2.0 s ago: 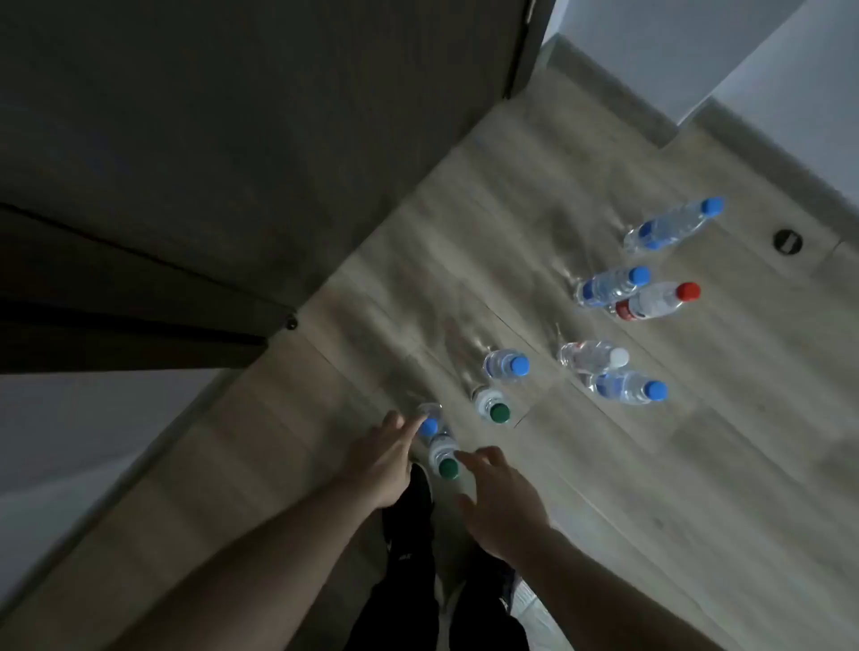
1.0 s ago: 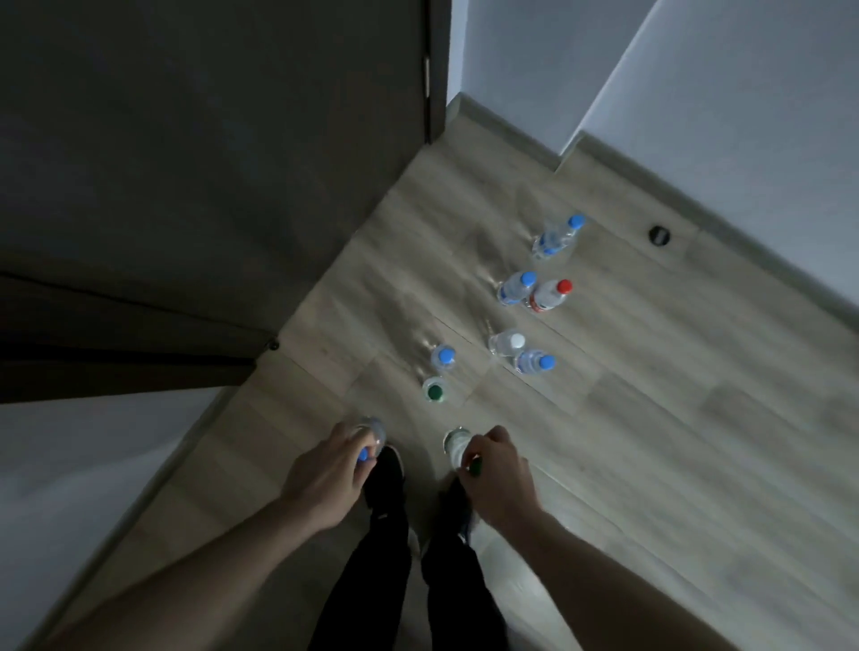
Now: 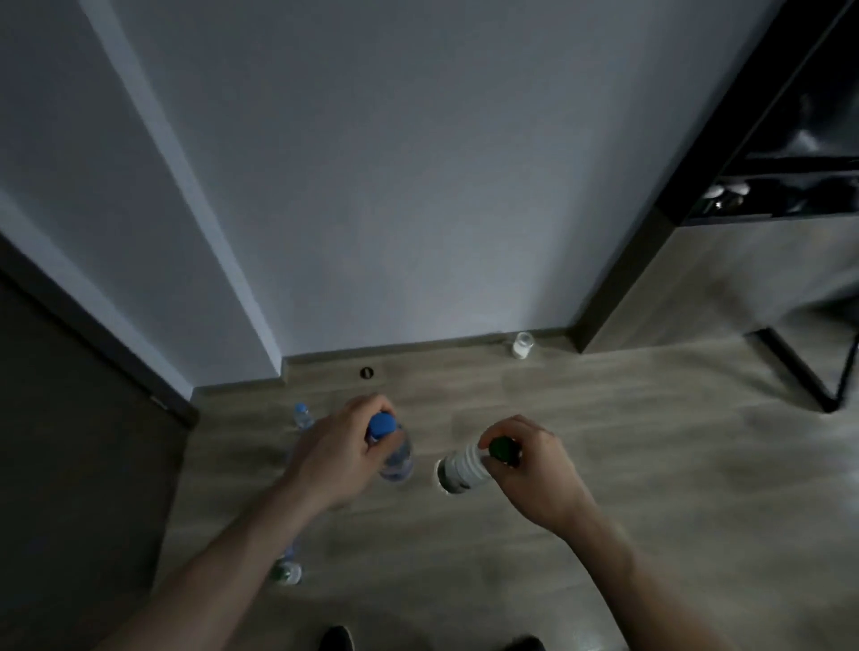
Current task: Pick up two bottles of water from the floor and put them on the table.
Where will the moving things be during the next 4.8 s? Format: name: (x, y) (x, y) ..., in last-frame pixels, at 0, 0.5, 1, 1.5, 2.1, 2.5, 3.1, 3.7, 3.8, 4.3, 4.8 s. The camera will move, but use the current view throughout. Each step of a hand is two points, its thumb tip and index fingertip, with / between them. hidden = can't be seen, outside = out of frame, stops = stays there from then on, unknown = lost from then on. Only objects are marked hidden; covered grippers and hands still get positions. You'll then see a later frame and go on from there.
small blue-capped water bottle: (392, 452) (694, 403) outside outside outside outside outside outside outside outside outside
green-capped water bottle: (470, 467) (817, 449) outside outside outside outside outside outside outside outside outside
left hand: (402, 433)/(388, 428) (708, 368)/(688, 366) outside outside outside outside outside outside outside outside outside
right hand: (487, 463)/(481, 452) (802, 426)/(795, 408) outside outside outside outside outside outside outside outside outside

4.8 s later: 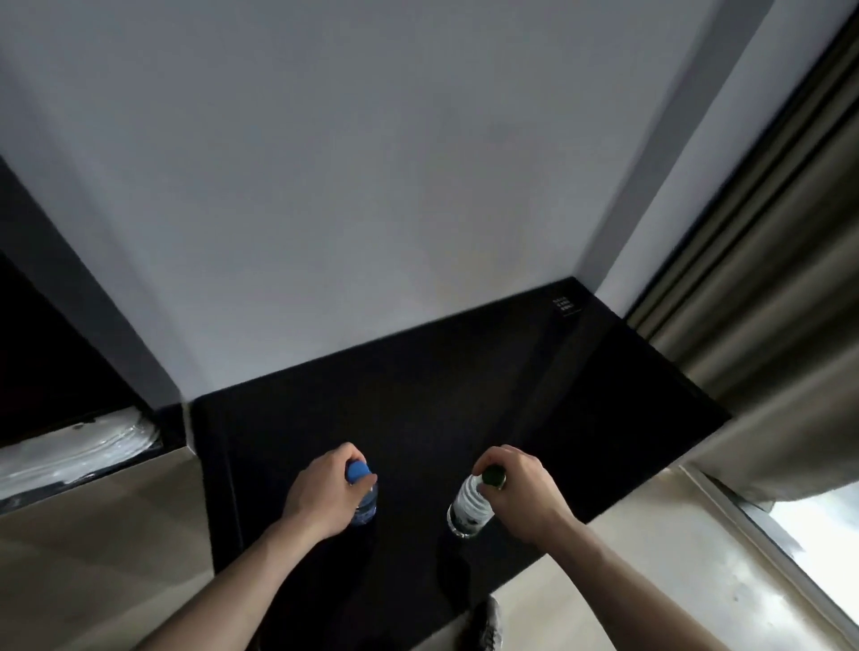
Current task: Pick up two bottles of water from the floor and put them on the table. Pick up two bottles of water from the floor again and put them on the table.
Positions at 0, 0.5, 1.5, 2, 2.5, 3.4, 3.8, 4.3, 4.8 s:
small blue-capped water bottle: (362, 495) (428, 455) (474, 404) (526, 356) (537, 330) (586, 325) (579, 332) (579, 332) hidden
green-capped water bottle: (474, 503) (514, 445) (544, 388) (568, 332) (565, 313) (610, 328) (614, 320) (614, 320) hidden
left hand: (376, 471)/(365, 471) (441, 433)/(431, 434) (491, 378)/(477, 380) (538, 330)/(528, 331) (549, 305)/(539, 304) (606, 305)/(587, 305) (565, 339)/(549, 319) (460, 443)/(433, 412) outside
right hand: (485, 489)/(477, 478) (536, 417)/(526, 407) (572, 353)/(567, 345) (600, 293)/(595, 289) (598, 280)/(594, 274) (645, 298)/(631, 289) (613, 316)/(596, 298) (506, 392)/(479, 365) (373, 514)/(313, 478)

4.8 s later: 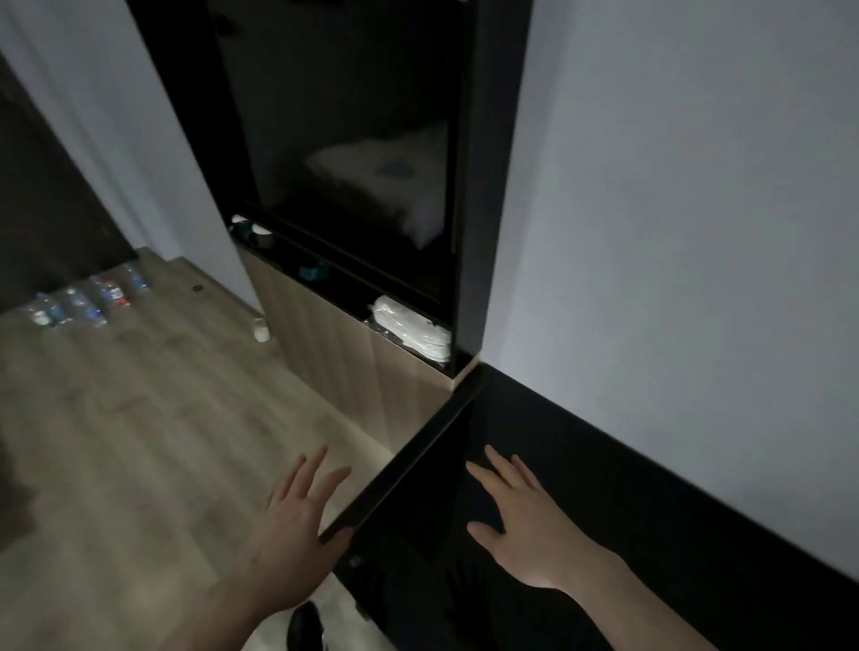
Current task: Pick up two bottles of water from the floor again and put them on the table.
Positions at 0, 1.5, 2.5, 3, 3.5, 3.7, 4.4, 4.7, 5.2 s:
left hand: (349, 522)/(345, 461) outside outside outside outside outside outside outside outside/(13, 280)
right hand: (462, 519)/(460, 452) (14, 239)/(11, 222) outside outside outside outside outside outside (18, 271)/(30, 270)

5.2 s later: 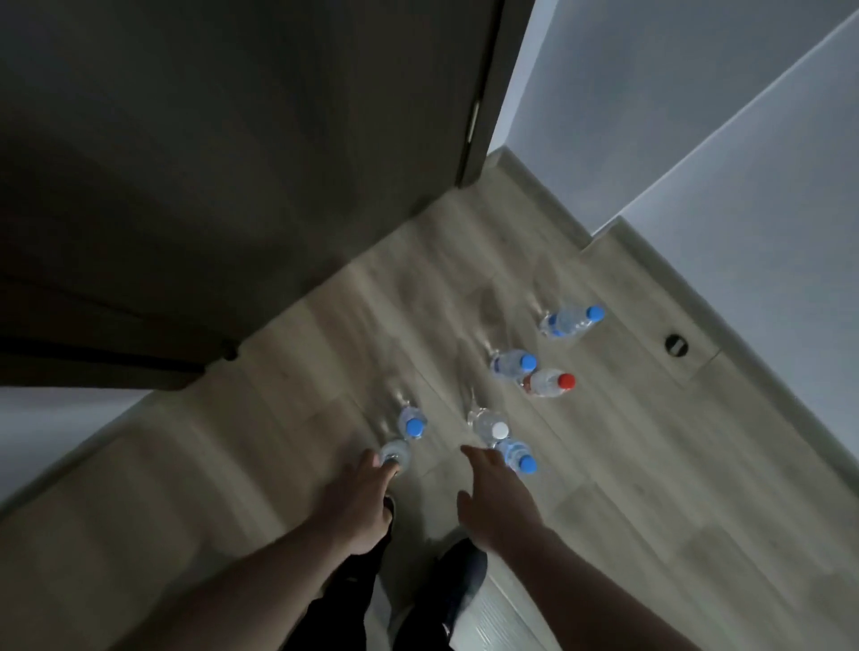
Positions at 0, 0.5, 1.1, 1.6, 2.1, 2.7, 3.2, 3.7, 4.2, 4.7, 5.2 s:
green-capped water bottle: (395, 455) (396, 452) (349, 496) outside hidden hidden hidden hidden hidden hidden hidden
blue-capped water bottle: (412, 423) (412, 423) (475, 538) hidden hidden hidden hidden hidden hidden hidden hidden
left hand: (388, 503)/(400, 462) (398, 482)/(403, 459) (367, 537)/(362, 497) unknown
right hand: (462, 491)/(461, 442) (421, 445)/(413, 432) (488, 566)/(487, 562) unknown

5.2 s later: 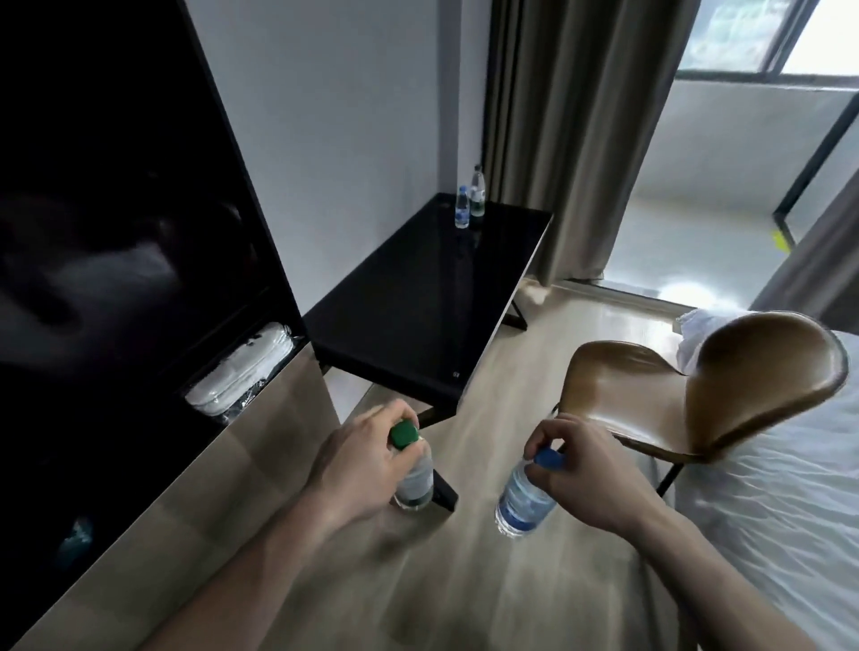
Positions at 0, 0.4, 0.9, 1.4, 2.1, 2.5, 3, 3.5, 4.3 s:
green-capped water bottle: (412, 470) (484, 362) (493, 303) (469, 251) (470, 226) (481, 212) (484, 210) (484, 198) (488, 190)
blue-capped water bottle: (528, 497) (572, 365) (568, 289) (529, 239) (514, 209) (521, 190) (512, 189) (501, 179) (502, 173)
left hand: (424, 443)/(412, 434) (486, 347)/(475, 343) (489, 287)/(480, 287) (468, 245)/(461, 244) (471, 220)/(467, 218) (481, 212)/(476, 211) (483, 208)/(481, 206) (482, 196)/(480, 196) (486, 184)/(474, 190)
right hand: (531, 474)/(531, 469) (569, 355)/(570, 350) (565, 280)/(563, 274) (530, 233)/(527, 229) (516, 205)/(514, 201) (518, 189)/(515, 187) (512, 184)/(509, 182) (499, 177)/(497, 175) (494, 170)/(486, 165)

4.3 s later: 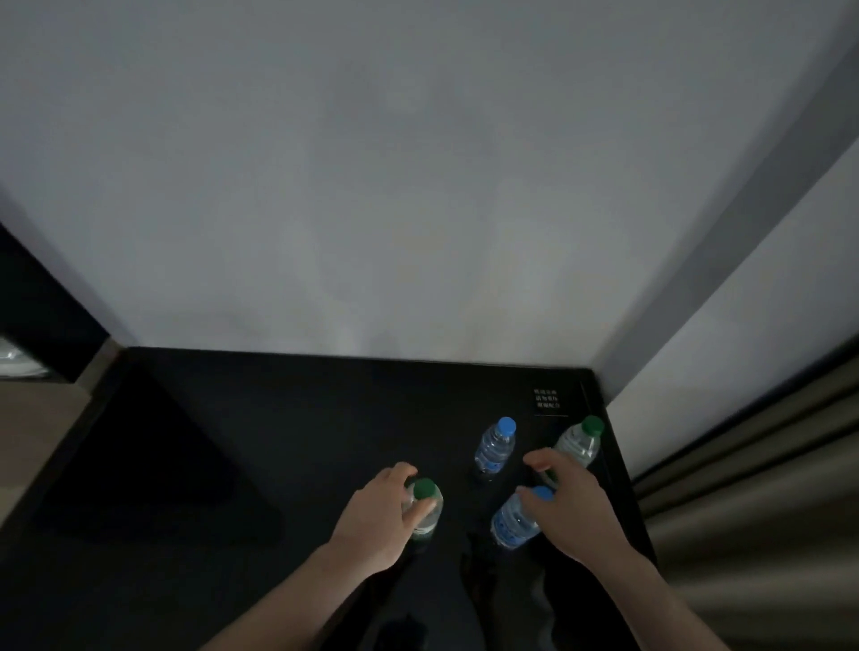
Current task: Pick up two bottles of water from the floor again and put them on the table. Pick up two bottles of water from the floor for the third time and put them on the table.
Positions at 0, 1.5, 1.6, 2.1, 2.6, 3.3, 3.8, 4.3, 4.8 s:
left hand: (431, 494)/(418, 469) outside outside outside outside unknown
right hand: (517, 492)/(521, 460) outside outside outside outside outside outside outside unknown

